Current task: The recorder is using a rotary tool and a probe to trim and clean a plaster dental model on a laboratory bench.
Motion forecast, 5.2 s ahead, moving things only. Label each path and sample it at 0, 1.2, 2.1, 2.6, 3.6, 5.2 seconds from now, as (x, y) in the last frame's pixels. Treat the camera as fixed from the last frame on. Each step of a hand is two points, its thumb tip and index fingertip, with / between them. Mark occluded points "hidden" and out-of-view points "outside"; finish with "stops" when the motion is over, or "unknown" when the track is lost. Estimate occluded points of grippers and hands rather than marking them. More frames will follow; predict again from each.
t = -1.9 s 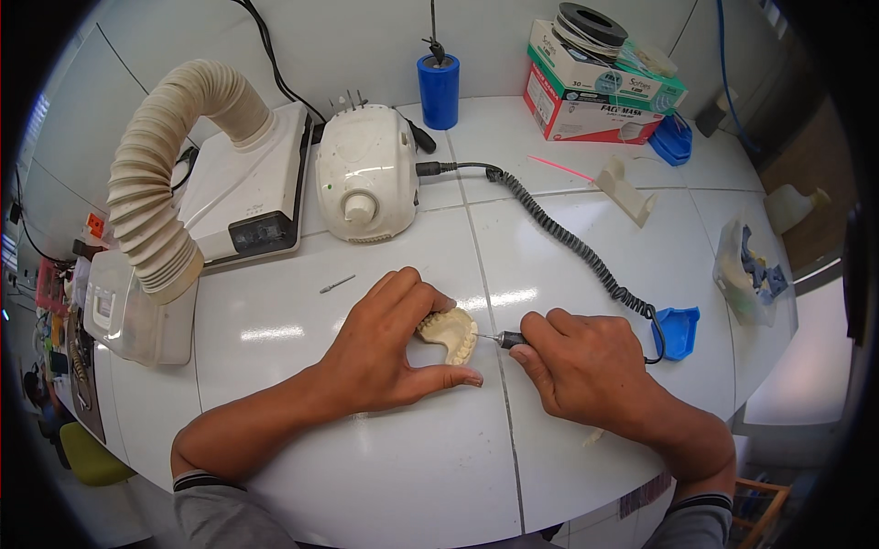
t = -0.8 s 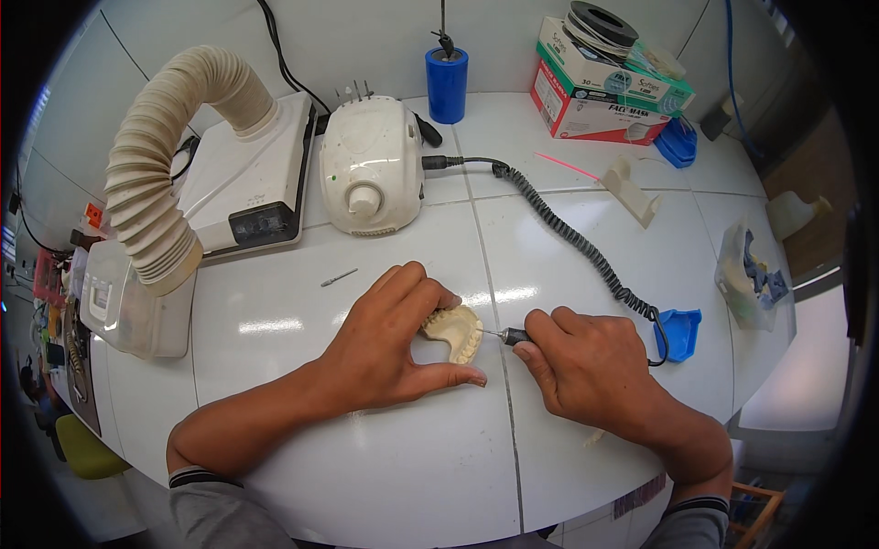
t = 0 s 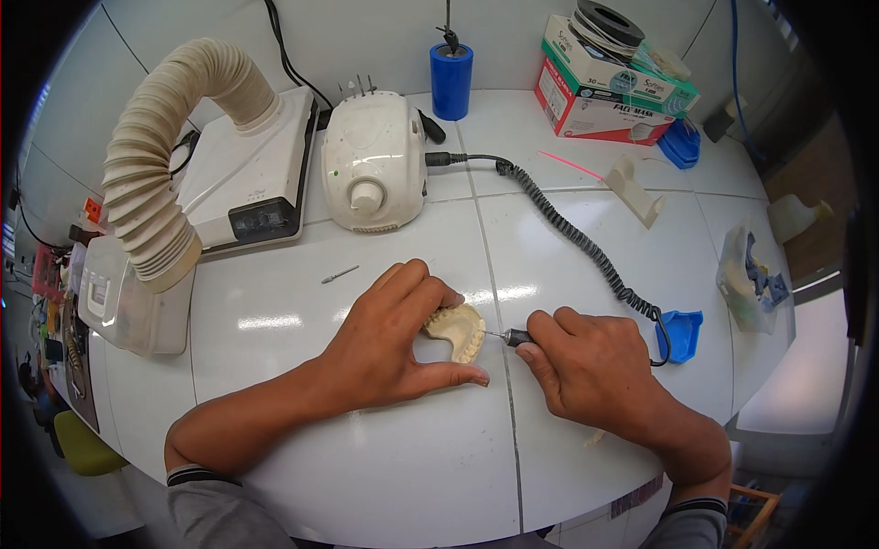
cream plaster dental model: (461, 328) (462, 326) (442, 306) (428, 310) (435, 310) (443, 316)
black rotary tool handpiece: (521, 338) (525, 334) (540, 320) (532, 322) (534, 324) hidden
left hand: (479, 385)/(449, 312) (480, 382)/(448, 311) (448, 344)/(438, 273) (435, 350)/(459, 292) (437, 368)/(419, 276) (452, 373)/(449, 281)
right hand: (520, 350)/(548, 344) (523, 348)/(551, 344) (546, 327)/(560, 327) (539, 331)/(553, 331) (542, 333)/(562, 336) unknown

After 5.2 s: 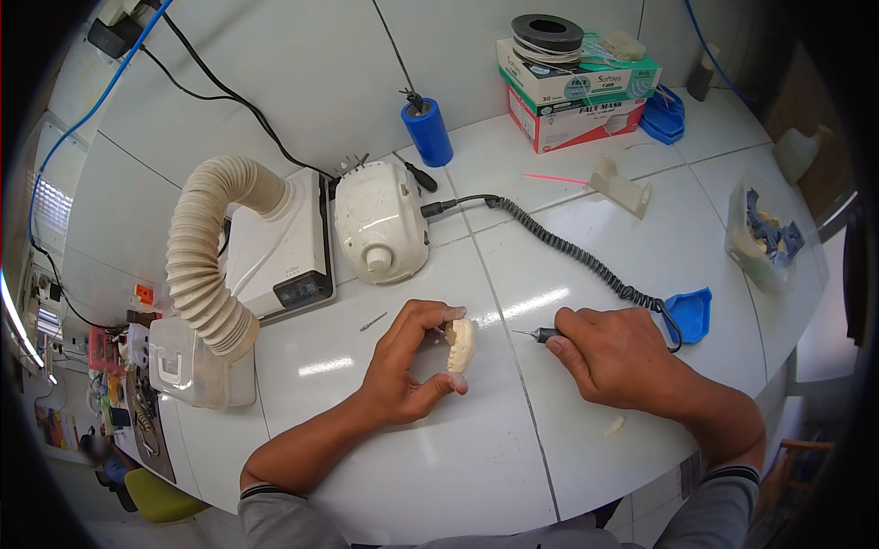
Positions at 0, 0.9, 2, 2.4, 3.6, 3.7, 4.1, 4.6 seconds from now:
cream plaster dental model: (460, 342) (463, 343) (467, 348) (465, 351) (465, 359) stops
left hand: (475, 387)/(460, 311) (475, 388)/(460, 312) (461, 380)/(463, 327) (454, 382)/(462, 331) (450, 387)/(465, 341) (451, 386)/(466, 341) stops

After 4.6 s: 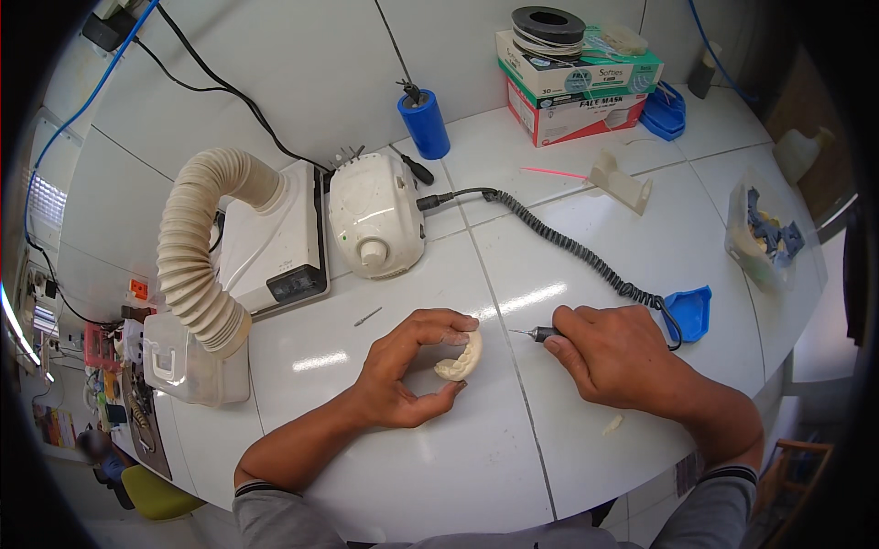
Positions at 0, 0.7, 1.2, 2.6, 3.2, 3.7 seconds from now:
cream plaster dental model: (463, 357) (462, 359) (461, 360) (460, 376) stops
black rotary tool handpiece: (545, 334) (545, 334) hidden (518, 369) stops
left hand: (453, 385)/(464, 336) (457, 388)/(465, 339) (457, 389)/(466, 340) (484, 398)/(456, 356) (486, 400)/(463, 355) (488, 401)/(464, 356)

